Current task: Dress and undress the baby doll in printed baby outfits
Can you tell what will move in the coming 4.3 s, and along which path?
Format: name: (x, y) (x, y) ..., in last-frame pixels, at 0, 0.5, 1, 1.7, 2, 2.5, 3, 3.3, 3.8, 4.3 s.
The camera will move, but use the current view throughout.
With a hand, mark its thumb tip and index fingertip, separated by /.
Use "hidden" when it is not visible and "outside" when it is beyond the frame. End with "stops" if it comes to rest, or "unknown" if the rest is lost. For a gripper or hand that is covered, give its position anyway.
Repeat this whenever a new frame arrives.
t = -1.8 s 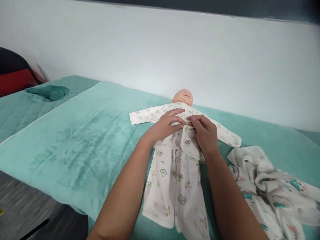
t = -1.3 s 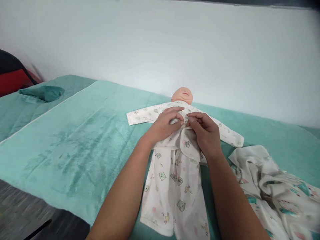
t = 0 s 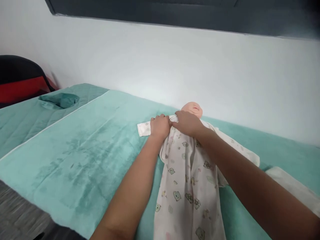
baby doll: (187, 133) (189, 136) (198, 134) (202, 135) (194, 136) (193, 133) (190, 131) (190, 129) (184, 124) (187, 128)
bear-print baby shirt: (169, 130) (165, 137) (168, 139) (169, 140) (165, 140) (219, 149) (223, 159) (223, 154) (220, 155) (226, 160)
left hand: (169, 120)/(168, 122) (163, 118)/(163, 122) (159, 119)/(162, 121) (155, 125)/(155, 114) (161, 126)/(163, 118) (162, 126)/(166, 116) (220, 139)/(217, 136) (214, 130)/(215, 130) (207, 120)/(208, 120) (215, 128)/(212, 127)
right hand: (176, 123)/(177, 119) (172, 127)/(171, 123) (178, 122)/(178, 119) (183, 119)/(182, 116) (177, 118)/(174, 116) (226, 139)/(220, 130) (226, 136)/(225, 131) (231, 136)/(230, 131) (237, 140)/(244, 135) (244, 132)/(244, 127)

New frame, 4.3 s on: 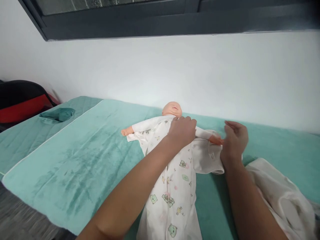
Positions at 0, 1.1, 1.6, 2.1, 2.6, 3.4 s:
baby doll: (170, 130) (172, 142) stops
bear-print baby pants: (170, 190) (175, 206) (172, 214) (171, 232) (177, 231) hidden
left hand: (192, 128)/(191, 127) (166, 176)/(158, 161) (165, 195)/(156, 173) outside/(157, 195) outside/(168, 203) unknown
right hand: (222, 128)/(224, 124) (189, 170)/(195, 167) (185, 192)/(191, 184) (186, 239)/(189, 205) outside/(188, 214) unknown

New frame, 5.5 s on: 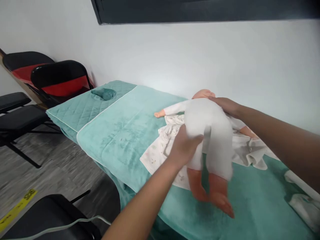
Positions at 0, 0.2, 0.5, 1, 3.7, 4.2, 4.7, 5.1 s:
baby doll: (206, 119) (170, 109) (154, 107) (158, 106) stops
bear-print baby shirt: (242, 148) (242, 148) (242, 148) (219, 143) hidden hidden hidden hidden
bear-print baby pants: (162, 152) (162, 152) (162, 152) (182, 158) hidden hidden hidden hidden
teal-print baby pants: outside outside outside outside outside outside hidden (206, 200)
left hand: (204, 136)/(198, 126) (163, 118)/(162, 114) (140, 120)/(137, 114) (175, 155)/(182, 156) unknown

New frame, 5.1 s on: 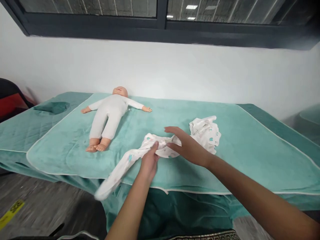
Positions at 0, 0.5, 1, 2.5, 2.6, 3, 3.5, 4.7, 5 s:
teal-print baby pants: (145, 150) (146, 146) (148, 137) (266, 130) (256, 144) (245, 152) stops
teal-print baby shirt: (206, 132) (206, 132) (206, 132) (206, 132) (206, 132) (207, 130) (164, 143) (170, 155) (170, 161)
left hand: (159, 141)/(160, 139) (147, 140)/(148, 136) (147, 133)/(152, 129) (196, 146)/(193, 138) (200, 143)/(196, 135) (193, 125)/(195, 121) (124, 146)/(121, 142) (158, 152)/(157, 145) (154, 157)/(155, 158)
right hand: (168, 144)/(164, 131) (202, 146)/(203, 133) (163, 144)/(163, 133) (251, 141)/(270, 134) (244, 149)/(254, 142) (213, 143)/(217, 131) (191, 150)/(190, 145) unknown

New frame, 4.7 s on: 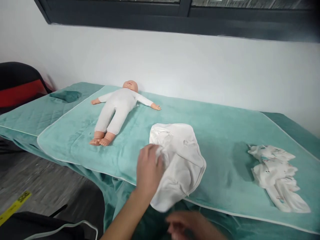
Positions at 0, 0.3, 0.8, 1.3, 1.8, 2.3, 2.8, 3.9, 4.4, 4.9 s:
baby doll: (122, 102) (122, 102) (122, 102) (122, 102) (122, 102) (122, 102) (122, 102) (174, 116) (183, 128) (184, 127)
teal-print baby shirt: (178, 163) (177, 169) (166, 153) (193, 153) (181, 141) (178, 135) (203, 144) (203, 144) (203, 144) (159, 135)
left hand: (163, 156)/(164, 148) (159, 161)/(160, 161) (136, 138)/(140, 135) (153, 120)/(150, 117) (165, 131)/(169, 129) (164, 124)/(165, 122) (125, 121)/(124, 113) (174, 173)/(168, 154) (166, 156)/(167, 148) (156, 121)/(152, 120)

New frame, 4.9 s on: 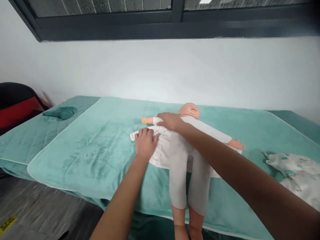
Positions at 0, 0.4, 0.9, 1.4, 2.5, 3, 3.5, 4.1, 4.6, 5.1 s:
baby doll: (190, 139) (191, 140) (191, 140) (191, 136) (189, 136) (188, 137) (188, 134) (178, 133) (173, 132) (177, 135)
teal-print baby shirt: (162, 148) (162, 149) (161, 145) (160, 144) (166, 136) (181, 141) (175, 134) (207, 152) (217, 150) (214, 146)
left hand: (158, 135)/(154, 133) (146, 132)/(148, 131) (160, 137)/(163, 134) (162, 128)/(160, 123) (178, 116)/(181, 111) (181, 138)/(185, 135) (205, 120)/(202, 115) (201, 123)/(207, 123) (195, 129)/(197, 129) (208, 123)/(211, 121)
right hand: (158, 125)/(158, 122) (158, 130)/(161, 129) (162, 127)/(163, 127) (211, 130)/(210, 130) (200, 136)/(202, 123) (201, 135)/(201, 126) (204, 137)/(203, 132) (212, 135)/(214, 136) (230, 128)/(235, 133) (208, 128)/(206, 119)

